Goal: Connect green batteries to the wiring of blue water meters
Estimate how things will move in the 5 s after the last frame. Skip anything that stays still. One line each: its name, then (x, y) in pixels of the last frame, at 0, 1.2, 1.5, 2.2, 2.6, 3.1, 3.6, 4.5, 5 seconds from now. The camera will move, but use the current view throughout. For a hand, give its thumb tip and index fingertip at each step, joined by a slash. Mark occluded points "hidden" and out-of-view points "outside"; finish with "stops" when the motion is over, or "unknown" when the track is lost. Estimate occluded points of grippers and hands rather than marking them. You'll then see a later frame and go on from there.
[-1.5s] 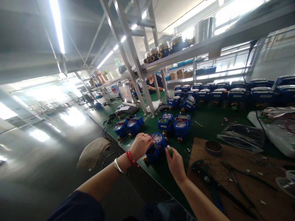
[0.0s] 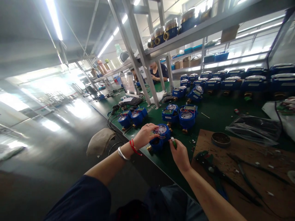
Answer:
left hand: (160, 136)/(160, 129) (158, 131)/(157, 135) stops

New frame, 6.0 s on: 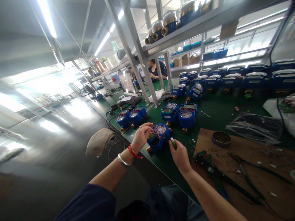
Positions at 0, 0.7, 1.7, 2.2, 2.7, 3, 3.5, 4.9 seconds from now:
blue water meter: (158, 136) (157, 137) (153, 134) (151, 132) (151, 133) (151, 132) (150, 130) (155, 112)
left hand: (152, 129)/(154, 131) (143, 135)/(144, 132) unknown

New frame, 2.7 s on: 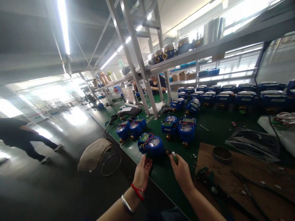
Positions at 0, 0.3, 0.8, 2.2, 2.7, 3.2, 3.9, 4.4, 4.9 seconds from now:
blue water meter: (151, 145) (151, 144) (151, 141) (155, 123) stops
blue water meter: (137, 126) (137, 126) (137, 126) (139, 123) (138, 125) (138, 126) (143, 146) (145, 147) (149, 147)
left hand: (145, 154)/(148, 155) (150, 148)/(152, 146) (148, 141)/(150, 142) (141, 127)/(139, 124) (134, 123)/(134, 123) (134, 124)/(135, 124) (141, 149)/(143, 150) (145, 151)/(146, 151) (150, 152)/(150, 152)

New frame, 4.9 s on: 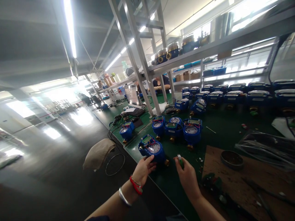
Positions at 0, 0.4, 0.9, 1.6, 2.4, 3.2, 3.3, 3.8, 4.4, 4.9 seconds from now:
green lighter: (181, 161) (181, 161) (181, 161) (188, 158) (182, 158) (182, 158) (181, 160) (181, 159) (174, 155) (169, 153)
blue water meter: (153, 150) (153, 150) (153, 150) (161, 151) (166, 148) (166, 147) stops
left hand: (153, 156)/(154, 155) (147, 157)/(146, 157) (140, 143)/(141, 142) (153, 157)/(153, 152) (155, 151)/(155, 147) (154, 149)/(150, 141) (156, 149)/(154, 140) (165, 147)/(166, 147) (161, 150)/(162, 150) (160, 150)/(162, 150)
right hand: (176, 158)/(174, 158) (176, 158)/(174, 158) (176, 158)/(174, 159) (183, 157)/(186, 152) (180, 159)/(179, 154) (178, 160)/(176, 156) (178, 160)/(176, 156) (177, 159)/(176, 157) (172, 147)/(172, 160) (168, 148)/(168, 157)

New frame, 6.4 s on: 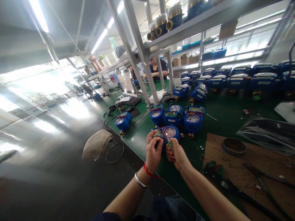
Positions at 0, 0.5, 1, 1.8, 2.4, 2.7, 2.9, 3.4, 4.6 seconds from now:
green lighter: (170, 145) (169, 145) (169, 146) (169, 145) (170, 143) (171, 144) (178, 144) (182, 156) (182, 155)
right hand: (170, 139)/(169, 149) (169, 140)/(168, 150) (169, 140)/(167, 150) (169, 140)/(167, 150) (171, 138)/(168, 148) (172, 137)/(169, 148) (180, 136)/(174, 148) (184, 152)/(181, 165) (184, 152)/(181, 164)

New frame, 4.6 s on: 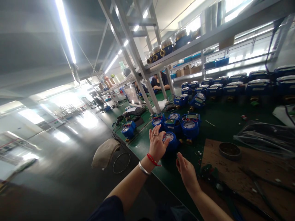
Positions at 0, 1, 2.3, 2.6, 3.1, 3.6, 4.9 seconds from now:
left hand: (168, 138)/(167, 135) (167, 138)/(168, 138) (164, 136)/(163, 138) (163, 135)/(160, 140) (166, 136)/(164, 137) (166, 136)/(164, 139) (163, 138)/(162, 142)

